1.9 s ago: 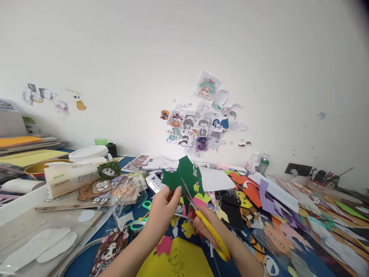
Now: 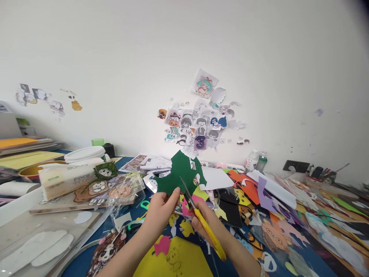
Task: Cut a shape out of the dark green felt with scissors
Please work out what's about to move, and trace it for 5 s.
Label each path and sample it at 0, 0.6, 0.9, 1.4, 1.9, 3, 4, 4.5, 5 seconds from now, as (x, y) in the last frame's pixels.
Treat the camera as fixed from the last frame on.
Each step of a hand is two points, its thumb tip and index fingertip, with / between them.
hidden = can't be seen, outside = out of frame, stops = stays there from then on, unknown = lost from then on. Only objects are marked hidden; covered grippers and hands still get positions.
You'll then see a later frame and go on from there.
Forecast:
dark green felt sheet: (180, 173) (184, 172) (187, 172) (190, 173) (186, 173) (164, 170) (166, 166) stops
scissors with red and yellow handles: (198, 214) (195, 213) (196, 209) (195, 207) (196, 203) (199, 199) (197, 202) (198, 210) (190, 215)
left hand: (182, 186)/(173, 209) (180, 185)/(176, 209) (165, 179)/(173, 186) (183, 195)/(183, 193) (178, 190)/(179, 193) (164, 179)/(166, 181) (166, 181)/(168, 181) (163, 180)/(164, 179) (163, 184)/(165, 184)
right hand: (188, 218)/(191, 216) (189, 219)/(192, 207) (194, 215)/(196, 203) (191, 209)/(200, 200) (191, 207)/(201, 198) (195, 204)/(205, 196) (197, 203)/(203, 203) (189, 213)/(198, 214) (187, 220)/(187, 226)

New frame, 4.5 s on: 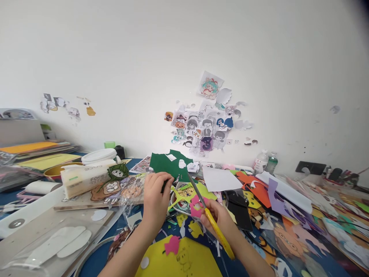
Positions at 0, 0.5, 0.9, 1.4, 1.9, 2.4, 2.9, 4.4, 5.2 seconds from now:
dark green felt sheet: (171, 165) (174, 166) (174, 165) (178, 165) (182, 167) (182, 166) (182, 166) (178, 165) (174, 182)
scissors with red and yellow handles: (206, 211) (199, 215) (198, 216) (199, 214) (200, 213) (201, 213) (201, 214) (210, 205) (214, 201)
left hand: (172, 180)/(173, 180) (172, 184)/(174, 184) (173, 185)/(176, 183) (178, 188)/(182, 188) (181, 192)/(185, 192) (182, 193)/(187, 194) (182, 194)/(186, 194) (181, 192)/(185, 195) (173, 200)/(171, 206)
right hand: (198, 213)/(207, 214) (197, 220)/(196, 227) (198, 221)/(195, 232) (201, 218)/(195, 230) (214, 217)/(199, 233) (216, 220)/(199, 232) (216, 219)/(200, 235) (213, 207)/(203, 221) (208, 197)/(213, 212)

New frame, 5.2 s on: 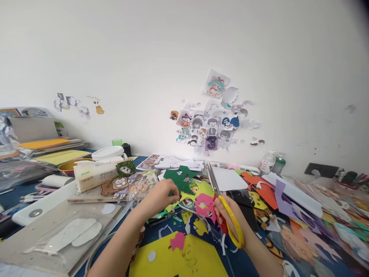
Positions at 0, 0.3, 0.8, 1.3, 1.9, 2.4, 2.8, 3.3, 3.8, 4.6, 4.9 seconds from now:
scissors with red and yellow handles: (220, 200) (218, 201) (216, 201) (215, 201) (215, 201) (215, 202) (214, 202) (214, 203) (210, 206) (191, 179) (171, 172)
left hand: (179, 197)/(177, 203) (163, 250)/(168, 246) (166, 244)/(170, 242) (174, 239)/(178, 236) (175, 250)/(184, 237) (177, 241)/(181, 236) (176, 244)/(176, 233) (175, 244)/(174, 236) (218, 243)/(212, 201) (201, 204)/(190, 171) (176, 188)/(165, 165)
right hand: (214, 196)/(219, 210) (211, 200)/(217, 211) (209, 202)/(217, 213) (209, 202)/(215, 212) (209, 203)/(216, 212) (208, 202)/(216, 212) (207, 204)/(215, 213) (208, 203)/(216, 214) (200, 212)/(208, 213) (208, 202)/(208, 192) (205, 206)/(206, 199)

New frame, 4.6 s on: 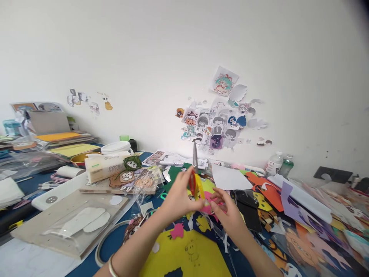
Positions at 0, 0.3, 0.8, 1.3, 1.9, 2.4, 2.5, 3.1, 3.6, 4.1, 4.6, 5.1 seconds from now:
scissors with red and yellow handles: (195, 175) (176, 168) (180, 175) (180, 176) (177, 177) stops
small pink felt cutout: (177, 231) (177, 231) (177, 231) (174, 233) (187, 216) (199, 203) (198, 204) (197, 210) (186, 203) (185, 204) (186, 204) (187, 197)
left hand: (205, 200)/(195, 168) (179, 184)/(170, 161) (183, 190)/(175, 170) (182, 187)/(181, 174) (199, 193)/(196, 201) (201, 206)/(196, 208) (201, 206)/(196, 210) (197, 210)/(193, 216) (183, 203)/(181, 205) (183, 203)/(182, 207) (185, 204)/(182, 206) (185, 198)/(188, 199)
right hand: (212, 199)/(212, 189) (208, 203)/(209, 196) (203, 212)/(202, 205) (181, 236)/(174, 232) (195, 213)/(187, 215) (203, 202)/(201, 200) (203, 203)/(201, 200) (202, 205)/(200, 208) (188, 232)/(184, 235) (181, 241)/(168, 233) (179, 239)/(174, 242) (171, 251)/(173, 247)

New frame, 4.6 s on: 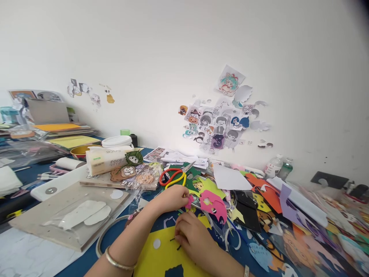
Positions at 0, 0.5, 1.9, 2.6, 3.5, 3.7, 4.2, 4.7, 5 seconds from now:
small pink felt cutout: (189, 202) (190, 194) (200, 190) (202, 195) (201, 193) (201, 191) (201, 198) (201, 205) (201, 205)
tiny dark green felt strip: (172, 239) hidden (199, 201) hidden hidden hidden hidden hidden hidden
left hand: (187, 201)/(184, 203) (186, 196)/(190, 197) (204, 184)/(195, 190) (205, 201)/(199, 200) (207, 198)/(203, 198) (208, 197)/(205, 199) (207, 206)/(203, 205) (201, 215)/(201, 217) (199, 216)/(200, 214)
right hand: (179, 235)/(175, 239) (171, 247)/(173, 243) (202, 200)/(201, 203) (205, 204)/(206, 200) (204, 201)/(205, 206) (206, 200)/(207, 206) (205, 202)/(206, 207) (203, 210)/(203, 215) (201, 211)/(200, 215)

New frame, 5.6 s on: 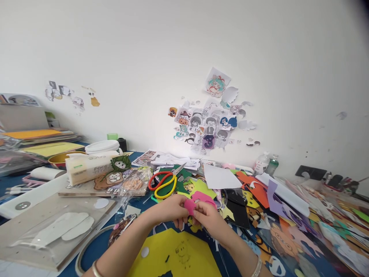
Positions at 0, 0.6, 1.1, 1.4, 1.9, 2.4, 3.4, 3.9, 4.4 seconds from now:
small pink felt cutout: (190, 205) (194, 203) (193, 201) (194, 201) (193, 201) (197, 200) (201, 196) stops
tiny dark green felt strip: (168, 258) (168, 258) hidden hidden hidden hidden (200, 202) (199, 202) hidden
left hand: (189, 216)/(190, 215) (178, 248)/(167, 245) (166, 261)/(158, 262) (162, 260)/(159, 264) (161, 258)/(163, 265) (195, 208)/(189, 219) (204, 200)/(198, 204) (202, 198)/(199, 205) (201, 199)/(196, 208)
right hand: (191, 209)/(192, 217) (192, 207)/(197, 214) (194, 207)/(198, 213) (194, 207)/(198, 212) (193, 206)/(197, 212) (195, 200)/(200, 208) (200, 197)/(203, 203) stops

